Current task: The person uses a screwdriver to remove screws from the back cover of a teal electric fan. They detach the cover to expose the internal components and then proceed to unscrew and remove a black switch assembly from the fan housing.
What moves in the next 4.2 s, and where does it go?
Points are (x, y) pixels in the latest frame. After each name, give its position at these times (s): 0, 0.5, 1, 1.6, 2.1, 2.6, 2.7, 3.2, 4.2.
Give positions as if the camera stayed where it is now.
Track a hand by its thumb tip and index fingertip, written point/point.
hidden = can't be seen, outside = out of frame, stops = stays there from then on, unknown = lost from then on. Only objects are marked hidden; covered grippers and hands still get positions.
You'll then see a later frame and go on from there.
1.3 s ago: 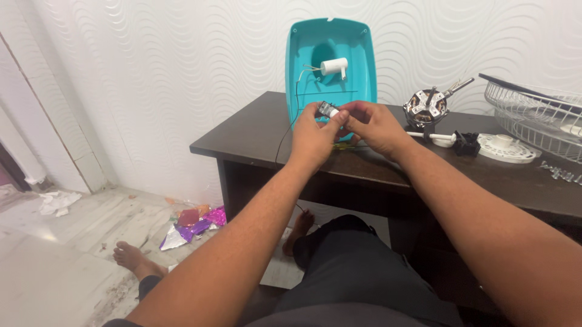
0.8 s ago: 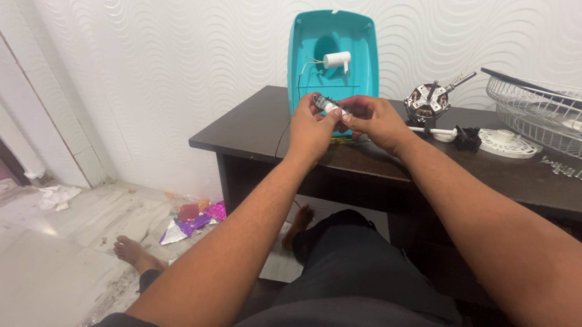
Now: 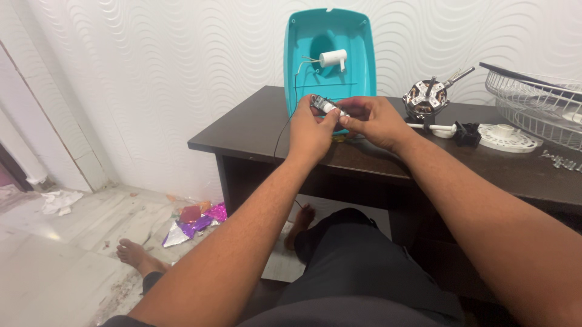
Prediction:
left hand: (337, 111)/(321, 98) (339, 111)/(321, 102) (333, 112)/(316, 87) (329, 106)/(316, 86) (331, 113)/(321, 99) (328, 111)/(320, 99) (329, 110)/(319, 96) (329, 112)/(319, 96) (333, 107)/(330, 91)
right hand: (341, 121)/(337, 107) (342, 120)/(338, 108) (339, 121)/(339, 105) (336, 118)/(340, 107) (333, 124)/(343, 106) (335, 122)/(339, 108) (336, 120)/(340, 107) (337, 116)/(339, 107) (339, 106)/(342, 119)

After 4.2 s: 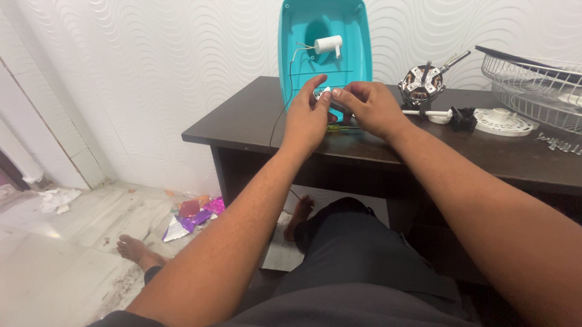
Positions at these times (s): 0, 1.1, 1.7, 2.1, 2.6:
black switch assembly with white buttons: (329, 94) (336, 93) (418, 65) (376, 108) (372, 109)
left hand: (328, 94)/(325, 78) (327, 85)/(309, 79) (329, 94)/(309, 79) (329, 93)/(313, 79) (325, 96)/(322, 84)
right hand: (334, 93)/(337, 106) (334, 98)/(339, 96) (405, 79)/(427, 69) (368, 116)/(391, 109) (376, 79)/(380, 73)

